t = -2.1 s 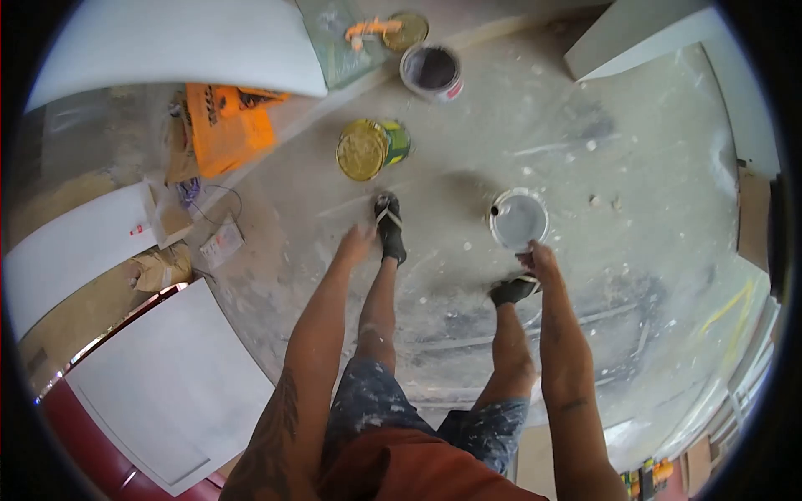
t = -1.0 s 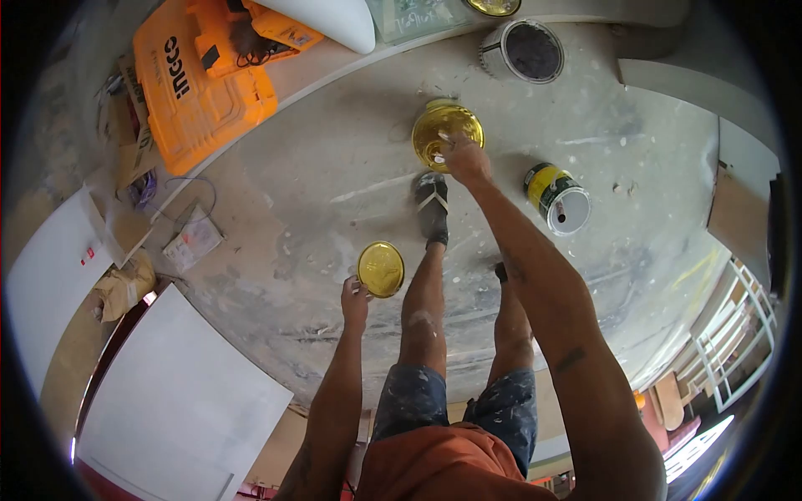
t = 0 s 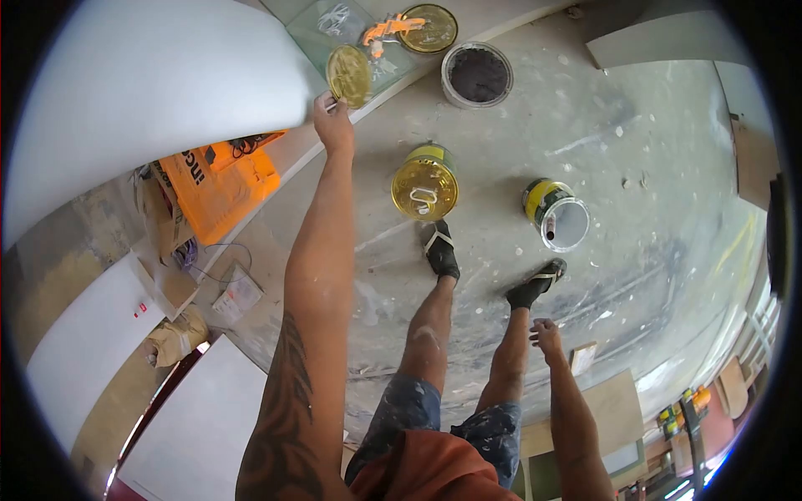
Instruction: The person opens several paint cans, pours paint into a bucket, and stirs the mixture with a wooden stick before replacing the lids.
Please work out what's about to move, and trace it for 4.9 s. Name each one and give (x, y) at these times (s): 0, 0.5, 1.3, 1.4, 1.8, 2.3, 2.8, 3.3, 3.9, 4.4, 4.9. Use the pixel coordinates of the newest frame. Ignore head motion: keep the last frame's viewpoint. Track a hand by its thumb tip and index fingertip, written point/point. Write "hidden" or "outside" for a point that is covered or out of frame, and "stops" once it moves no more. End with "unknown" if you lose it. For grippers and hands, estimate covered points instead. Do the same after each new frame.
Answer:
gold can lid with pale bluish-white underside: (350, 76) (382, 89) (479, 76) (479, 76) (479, 76) (479, 76) (479, 76) hidden hidden hidden hidden
left hand: (344, 98)/(337, 92) (385, 123)/(390, 116) (421, 294)/(413, 291) (401, 364)/(391, 362) (459, 400)/(451, 389) (536, 430)/(534, 417) (255, 409)/(259, 398) unknown
right hand: (536, 321)/(533, 321) (506, 322)/(500, 320) (562, 337)/(557, 332) (603, 331)/(596, 324) (693, 350)/(689, 337) (599, 385)/(593, 375) (446, 396)/(450, 387) (229, 319)/(236, 310) (177, 365)/(180, 363) (226, 415)/(228, 411) (273, 462)/(273, 459)

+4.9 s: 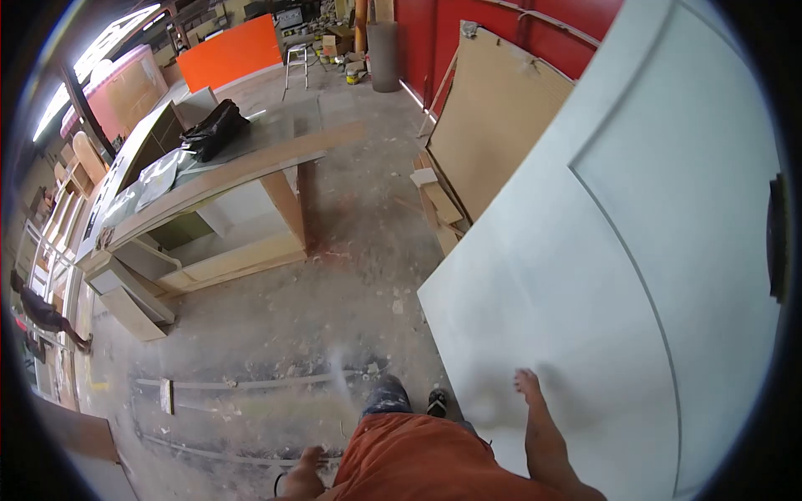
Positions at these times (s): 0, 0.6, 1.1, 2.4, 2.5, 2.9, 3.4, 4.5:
left hand: (323, 444)/(326, 445) (342, 200)/(344, 201) (365, 212)/(368, 217) (345, 72)/(345, 75) (338, 68)/(340, 71) (331, 68)/(332, 71) (328, 54)/(330, 56) (334, 56)/(335, 59)
right hand: (515, 373)/(514, 374) (422, 201)/(422, 206) (429, 152)/(430, 157) (384, 64)/(383, 65) (375, 61)/(375, 63) (348, 46)/(348, 48) (347, 61)/(346, 63) (333, 55)/(334, 56)

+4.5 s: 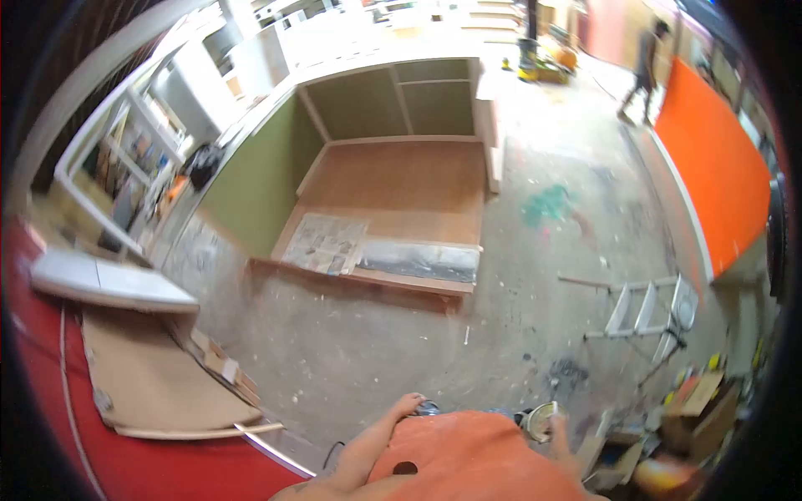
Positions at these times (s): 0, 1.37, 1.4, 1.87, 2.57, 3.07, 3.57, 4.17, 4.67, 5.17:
yellow can of grey paint with white handle: (541, 423) (214, 331) (211, 331) (173, 334) (133, 295) (136, 263) (144, 241) (158, 198) (170, 175) (182, 155)
gold can lid with light grey underside: (543, 421) (197, 327) (195, 327) (168, 333) (131, 297) (133, 258) (143, 238) (157, 194) (168, 172) (181, 150)
left hand: (426, 397)/(428, 398) (190, 321)/(183, 316) (187, 321)/(181, 316) (162, 317)/(157, 313) (128, 283)/(130, 284) (126, 251)/(127, 250) (136, 233)/(139, 232) (149, 191)/(150, 188) (160, 168)/(160, 166) (173, 146)/(173, 145)
right hand: (548, 415)/(545, 416) (169, 317)/(169, 319) (166, 317)/(166, 319) (143, 315)/(145, 318) (115, 277)/(115, 278) (122, 246)/(122, 247) (133, 226)/(133, 226) (149, 188)/(148, 188) (161, 167)/(160, 167) (175, 146)/(174, 146)

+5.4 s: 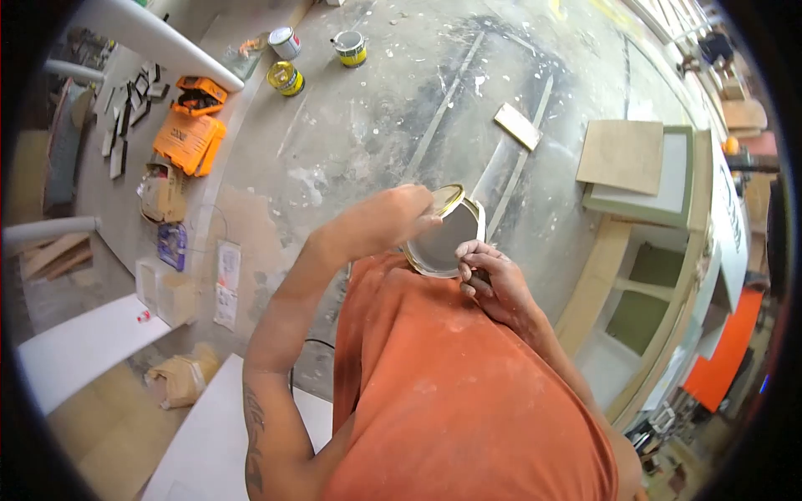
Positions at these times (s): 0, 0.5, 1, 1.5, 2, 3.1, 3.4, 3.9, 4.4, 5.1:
yellow can of grey paint with white handle: (445, 239) (447, 74) outside outside outside outside stops
gold can lid with light grey underside: (439, 203) (410, 87) (379, 24) (317, 44) (357, 50) (331, 49) (300, 49) (279, 88) stops
left hand: (438, 224)/(423, 215) (368, 7)/(370, 18) outside outside outside/(332, 0) (299, 13)/(306, 16) (268, 27)/(274, 27) (297, 50)/(300, 52) (251, 39)/(253, 41) (268, 54)/(269, 56)
right hand: (471, 254)/(461, 252) (461, 35)/(452, 33) outside outside outside outside (393, 10)/(392, 12) (266, 25)/(270, 28) outside (254, 31)/(254, 35)

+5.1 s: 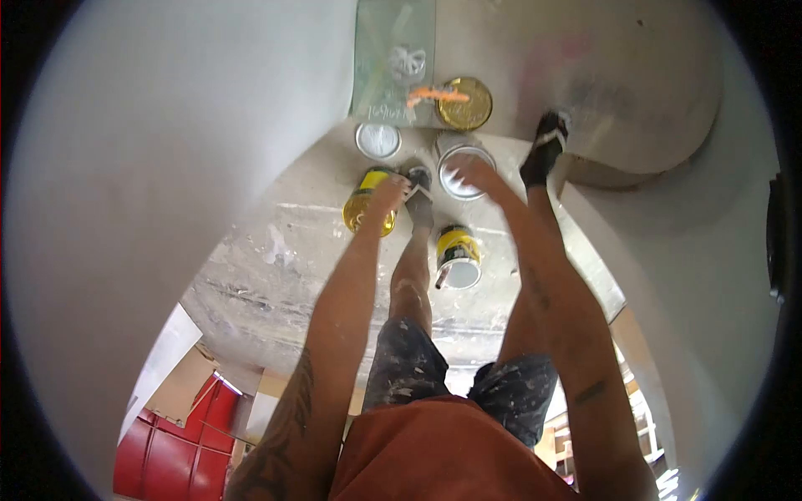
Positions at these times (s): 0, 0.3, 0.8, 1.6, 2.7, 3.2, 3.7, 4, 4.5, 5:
paint-smeared yellow and black can with brush inside: (459, 257) (459, 257) (459, 257) (459, 257) (459, 257) (459, 257) (460, 255) (457, 257) (473, 239) (473, 209)
gold can lid with light grey underside: (377, 139) (377, 139) (367, 159) (438, 292) (459, 280) (454, 278) (454, 275) (458, 279) (472, 265) (469, 230)
left hand: (406, 187)/(405, 183) (355, 155)/(348, 151) (346, 150)/(349, 149) (436, 292)/(436, 285) (326, 349)/(320, 336) (329, 390)/(327, 380) (341, 388)/(338, 374) (340, 379)/(339, 360) (334, 348)/(328, 346) (377, 329)/(363, 333)
right hand: (451, 170)/(443, 167) (396, 172)/(398, 166) (390, 178)/(400, 166) (464, 314)/(460, 307) (454, 299)/(456, 295) (445, 331)/(443, 329) (425, 295)/(426, 286) (456, 301)/(463, 295) (475, 283)/(469, 280) (512, 267)/(504, 263)

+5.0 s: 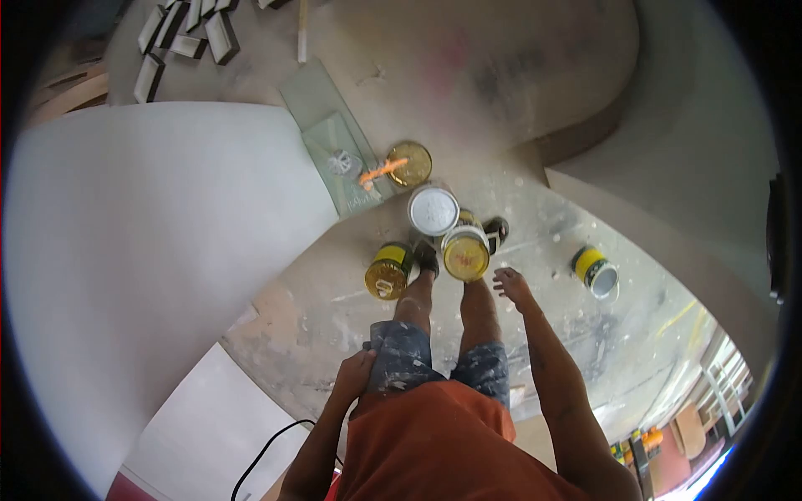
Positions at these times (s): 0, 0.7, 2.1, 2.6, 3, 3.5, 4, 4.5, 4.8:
green and yellow tin with gold top: (388, 272) (388, 272) (388, 272) (387, 268) (385, 267) (390, 269) (471, 305) (552, 325) (571, 323)
long wooden stick: (302, 30) (302, 48) (484, 217) (517, 414) (511, 376) (512, 389) (603, 324) (602, 334) (624, 297)
left hand: (371, 350)/(370, 358) (315, 62)/(304, 65) (413, 271)/(417, 269) (382, 276)/(383, 277) (376, 274)/(377, 271) (388, 281)/(387, 280) (476, 323)/(475, 321) (560, 334)/(558, 343) (586, 334)/(576, 341)
right hand: (498, 270)/(494, 270) (434, 129)/(450, 100) (467, 220)/(471, 225) (511, 412)/(512, 419) (501, 376)/(501, 378) (502, 384)/(500, 386) (598, 330)/(596, 331) (597, 342)/(600, 337) (619, 311)/(623, 308)

